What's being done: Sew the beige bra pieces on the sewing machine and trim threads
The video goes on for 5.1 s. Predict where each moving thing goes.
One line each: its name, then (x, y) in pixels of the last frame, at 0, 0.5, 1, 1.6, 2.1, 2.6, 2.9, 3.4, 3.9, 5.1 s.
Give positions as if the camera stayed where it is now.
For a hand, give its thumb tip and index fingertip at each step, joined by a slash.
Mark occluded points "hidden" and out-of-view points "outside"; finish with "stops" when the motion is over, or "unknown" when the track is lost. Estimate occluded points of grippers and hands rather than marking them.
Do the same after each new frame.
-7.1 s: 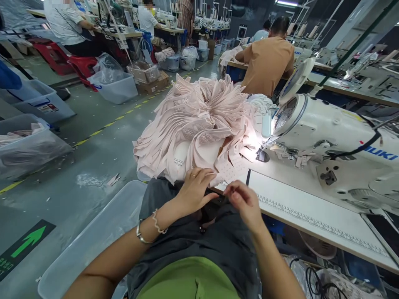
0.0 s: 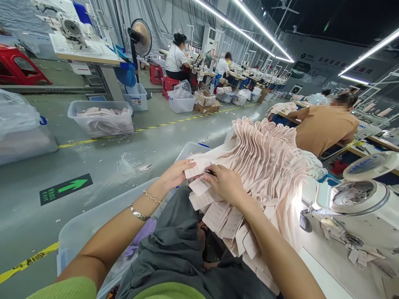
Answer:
small black thread snips: (210, 171) (216, 166) (218, 169) (214, 172) (219, 175) (221, 176) (220, 179) (218, 176) (218, 182) (218, 178)
left hand: (198, 165)/(199, 164) (197, 157)/(197, 156) (199, 175)/(197, 171) (198, 164)/(205, 165) (199, 164)/(206, 160) (203, 176)/(206, 169) (199, 179)/(200, 171) (203, 176)/(205, 171) (197, 172)/(203, 165) (198, 171)/(201, 172)
right hand: (207, 175)/(209, 171) (216, 167)/(217, 166) (215, 168)/(218, 169) (215, 172)/(216, 173) (219, 177)/(220, 177) (220, 174)/(221, 176) (219, 180)/(220, 179) (217, 177)/(219, 178) (218, 183)/(220, 183) (219, 179)/(221, 181)

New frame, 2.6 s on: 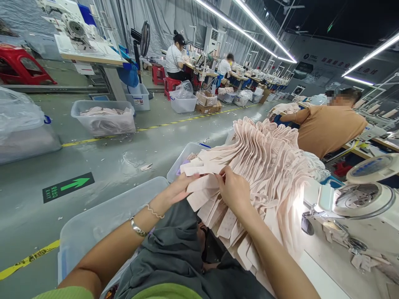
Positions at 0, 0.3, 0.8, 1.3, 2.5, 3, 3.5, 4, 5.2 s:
small black thread snips: (221, 176) (220, 179) (218, 176) (218, 182) (218, 178) (221, 188) (216, 182) (218, 185) (218, 187)
left hand: (203, 176)/(206, 169) (199, 179)/(200, 171) (203, 176)/(205, 171) (197, 172)/(203, 165) (197, 171)/(201, 172) (196, 180)/(201, 172) (197, 181)/(204, 175) (208, 200)/(212, 188) (198, 178)/(204, 170)
right hand: (220, 174)/(221, 176) (219, 180)/(220, 180) (217, 177)/(219, 178) (218, 183)/(220, 183) (219, 179)/(221, 181) (219, 189)/(221, 188) (216, 185)/(217, 186) (218, 185)/(220, 186) (217, 189)/(220, 188)

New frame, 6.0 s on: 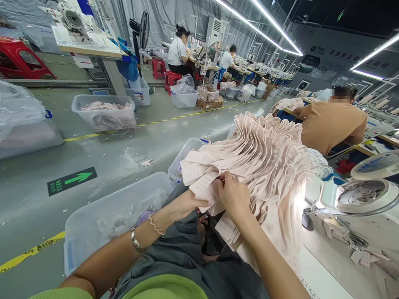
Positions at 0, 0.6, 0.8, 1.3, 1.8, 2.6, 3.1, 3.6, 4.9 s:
left hand: (212, 198)/(213, 181) (201, 174)/(205, 166) (210, 199)/(210, 190) (201, 171)/(207, 165) (211, 199)/(210, 195) (205, 172)/(214, 166) (210, 195)/(212, 183) (205, 177)/(208, 167) (216, 200)/(219, 192)

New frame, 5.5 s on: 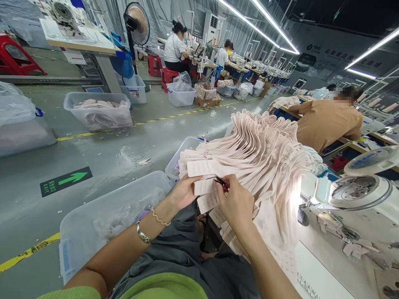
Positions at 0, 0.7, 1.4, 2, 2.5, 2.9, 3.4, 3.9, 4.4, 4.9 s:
small black thread snips: (221, 182) (221, 188) (223, 184) (220, 184) (222, 191) (223, 190) (225, 189) (226, 189) (226, 189) (229, 193)
left hand: (204, 177)/(206, 163) (202, 171)/(206, 166) (214, 203)/(214, 192) (207, 181)/(212, 177) (205, 175)/(209, 167) (206, 180)/(211, 170) (221, 207)/(223, 194) (205, 177)/(212, 174) (222, 208)/(221, 198) (210, 181)/(214, 172)
right hand: (220, 183)/(223, 182) (220, 187)/(223, 186) (222, 184)/(225, 184) (220, 185)/(222, 185) (222, 191)/(225, 190) (223, 190)/(225, 190) (227, 189)/(227, 188) (225, 191)/(228, 190) (225, 190)/(227, 189) (228, 194)/(231, 193)

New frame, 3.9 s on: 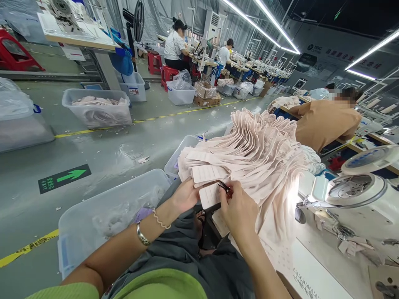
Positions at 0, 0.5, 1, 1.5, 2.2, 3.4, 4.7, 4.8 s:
left hand: (204, 175)/(211, 171) (221, 205)/(220, 195) (209, 178)/(213, 169) (220, 202)/(224, 192) (211, 179)/(212, 177) (210, 176)/(211, 172) (203, 170)/(207, 162) (203, 171)/(206, 162)

